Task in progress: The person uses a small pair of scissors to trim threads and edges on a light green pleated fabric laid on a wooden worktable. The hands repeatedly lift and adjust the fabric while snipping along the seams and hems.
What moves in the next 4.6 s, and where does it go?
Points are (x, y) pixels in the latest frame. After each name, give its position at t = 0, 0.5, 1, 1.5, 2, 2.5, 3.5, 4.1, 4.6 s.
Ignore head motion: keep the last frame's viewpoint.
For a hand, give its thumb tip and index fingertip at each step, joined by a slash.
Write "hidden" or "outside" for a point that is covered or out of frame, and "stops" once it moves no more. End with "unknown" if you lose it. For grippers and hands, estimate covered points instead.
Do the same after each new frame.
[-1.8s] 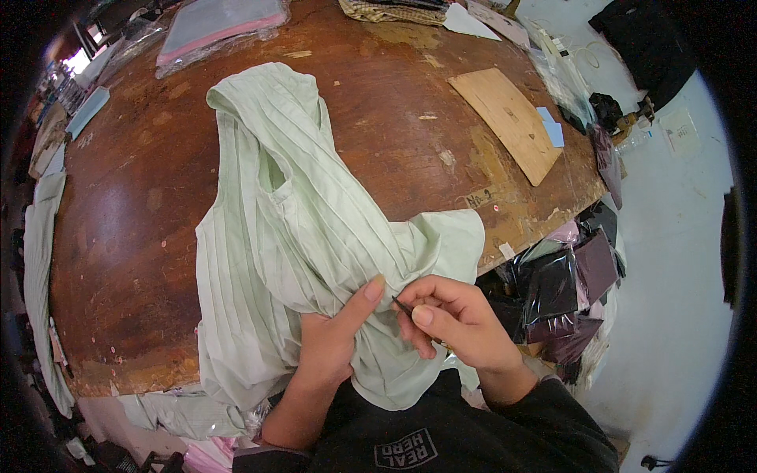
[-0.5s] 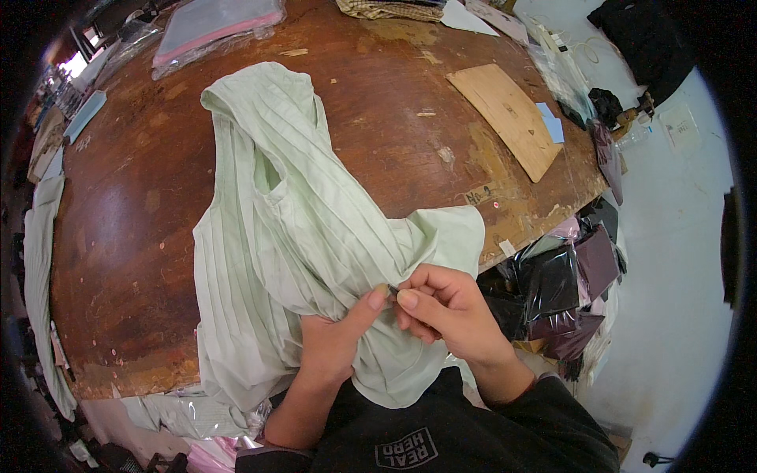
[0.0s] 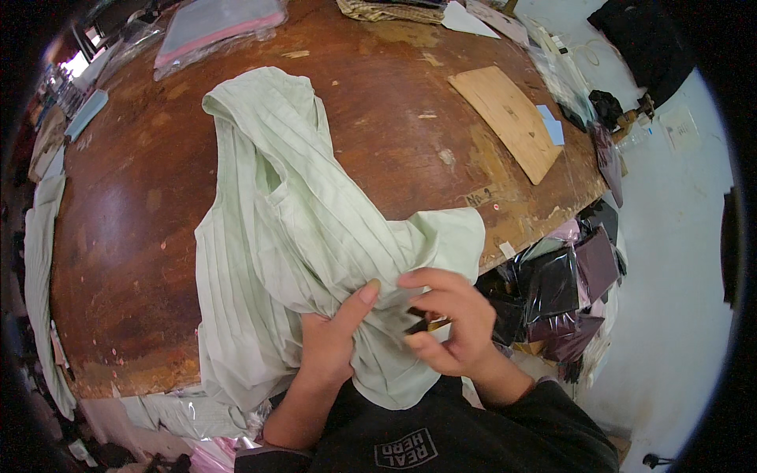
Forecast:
small yellow-handled thread snips: (431, 323) (444, 321) (456, 319) (491, 245) (429, 316) (446, 284) (421, 312) (424, 317) (421, 319)
left hand: (372, 288)/(350, 256) (372, 268)/(365, 248) (355, 267)/(349, 242) (363, 267)/(346, 241) (369, 272)/(347, 243) (375, 276)/(351, 243) (380, 283)/(354, 250) stops
right hand: (406, 332)/(412, 301) (395, 363)/(410, 311) (404, 316)/(426, 286) (455, 234)/(458, 231) (395, 295)/(402, 280) (430, 297)/(432, 260) (420, 298)/(404, 296) (417, 294)/(397, 298) (405, 299)/(395, 304)

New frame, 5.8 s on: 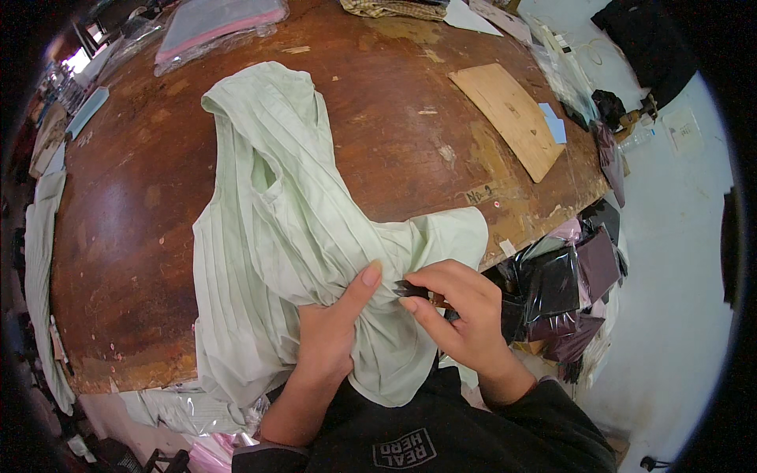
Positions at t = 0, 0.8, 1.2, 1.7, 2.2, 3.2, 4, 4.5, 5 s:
small yellow-handled thread snips: (422, 294) (404, 283) (403, 284) (432, 274) (422, 292) (419, 267) (402, 272) (401, 273) (425, 309)
left hand: (375, 267)/(344, 236) (374, 264)/(351, 233) (372, 266)/(353, 239) (366, 268)/(339, 236) (347, 260)/(327, 233) (361, 258)/(336, 229) (364, 262)/(345, 232) (364, 261)/(347, 234) (364, 263)/(341, 236)
right hand: (409, 302)/(417, 281) (401, 288)/(407, 269) (400, 288)/(405, 271) (402, 272)/(405, 250) (388, 280)/(393, 258) (402, 284)/(409, 249) (397, 280)/(399, 258) (396, 279)/(399, 259) (413, 291)/(396, 281)

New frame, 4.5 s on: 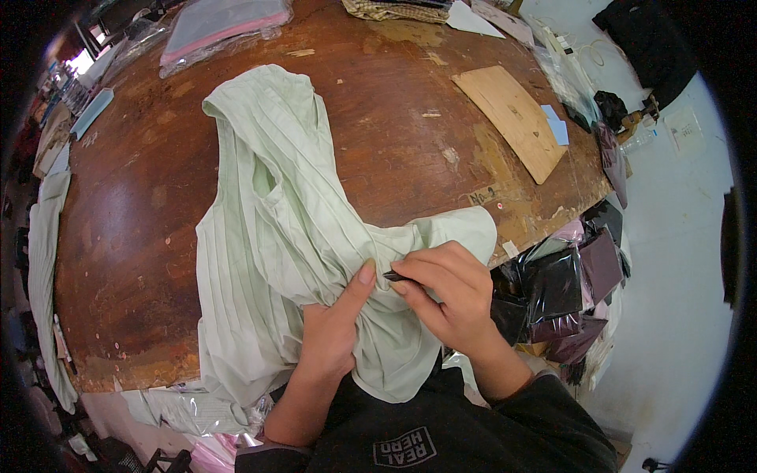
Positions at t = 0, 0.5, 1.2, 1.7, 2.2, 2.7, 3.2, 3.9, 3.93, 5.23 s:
small yellow-handled thread snips: (406, 279) (429, 315) (426, 309) (424, 307) (412, 317) (403, 333) (415, 272) (403, 278) (403, 276) (411, 275)
right hand: (401, 285)/(404, 266) (417, 297)/(400, 288) (411, 290)/(399, 287) (408, 286)/(397, 287) (389, 329)/(394, 295) (388, 344)/(389, 312) (407, 284)/(412, 257) (407, 286)/(408, 266) (407, 285)/(408, 265) (408, 285)/(412, 257)

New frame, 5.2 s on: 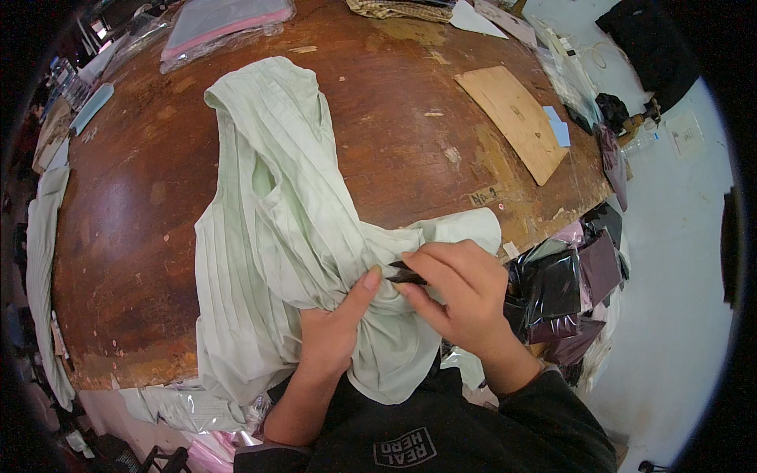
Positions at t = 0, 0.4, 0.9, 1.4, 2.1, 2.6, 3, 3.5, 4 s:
small yellow-handled thread snips: (412, 276) (398, 283) (400, 286) (417, 270) (397, 277) (409, 279) (406, 273) (395, 274) (406, 301)
right hand: (408, 285)/(413, 257) (401, 293)/(402, 268) (405, 298)/(404, 272) (408, 281)/(413, 254) (405, 286)/(405, 265) (408, 291)/(410, 263) (408, 284)/(408, 261) (409, 285)/(405, 265) (397, 312)/(401, 283)

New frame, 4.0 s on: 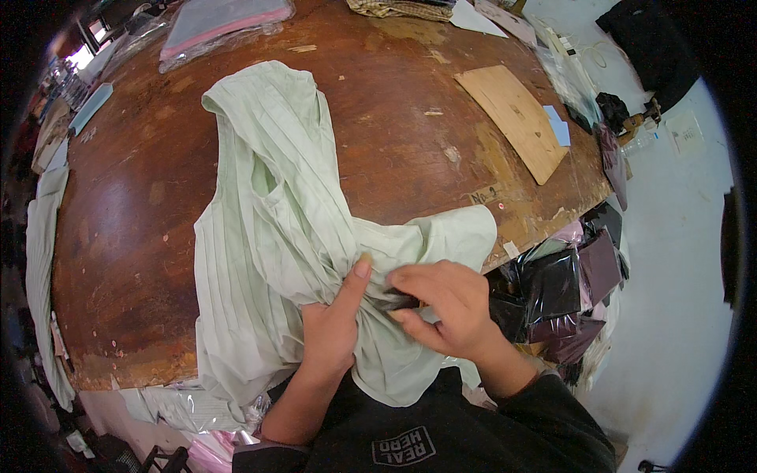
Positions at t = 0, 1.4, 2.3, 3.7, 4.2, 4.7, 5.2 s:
small yellow-handled thread snips: (407, 300) (423, 321) (421, 315) (402, 318) (406, 274) (403, 276) (395, 280)
left hand: (367, 263)/(344, 237) (375, 271)/(350, 244) (378, 272)/(357, 252) (371, 273)/(345, 244) unknown
right hand: (398, 312)/(402, 283) (411, 298)/(395, 299) (408, 293)/(396, 296) (391, 327)/(399, 296) (409, 285)/(412, 260) (407, 288)/(410, 264) (406, 288)/(409, 273)

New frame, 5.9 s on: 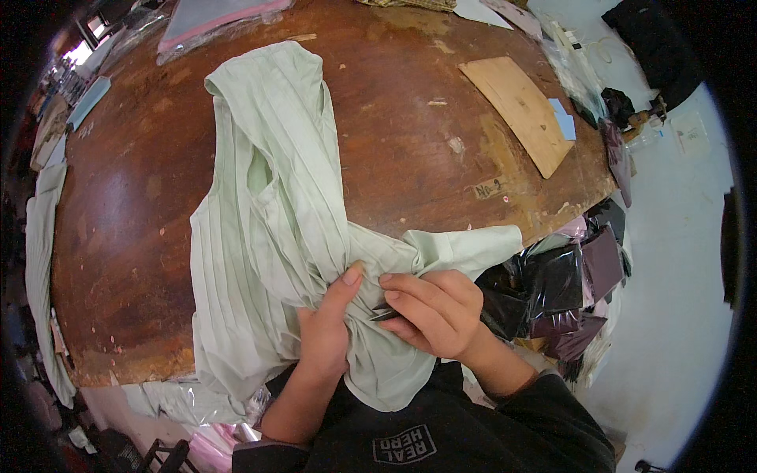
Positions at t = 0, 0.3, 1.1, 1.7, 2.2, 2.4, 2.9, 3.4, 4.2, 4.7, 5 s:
small yellow-handled thread snips: (389, 312) (381, 321) (402, 269) (394, 274) (395, 275) (450, 282) (419, 307) (416, 304) (412, 318) (382, 336) (429, 277)
left hand: (357, 273)/(342, 251) (364, 263)/(335, 235) (362, 268)/(340, 238) (363, 268)/(344, 240) (366, 271)/(342, 238) (363, 267)/(337, 237) (370, 274)/(347, 244) (373, 276)/(350, 246) (360, 278)/(349, 253) (364, 268)/(347, 248) (366, 269)/(346, 243)
right hand: (387, 317)/(394, 293) (381, 328)/(384, 303) (405, 282)/(408, 252) (399, 286)/(400, 260) (404, 282)/(409, 259) (429, 301)/(432, 268) (414, 293)/(398, 295) (411, 291)/(398, 293) (394, 328)/(402, 297) (379, 344)/(380, 316) (415, 297)/(428, 267)

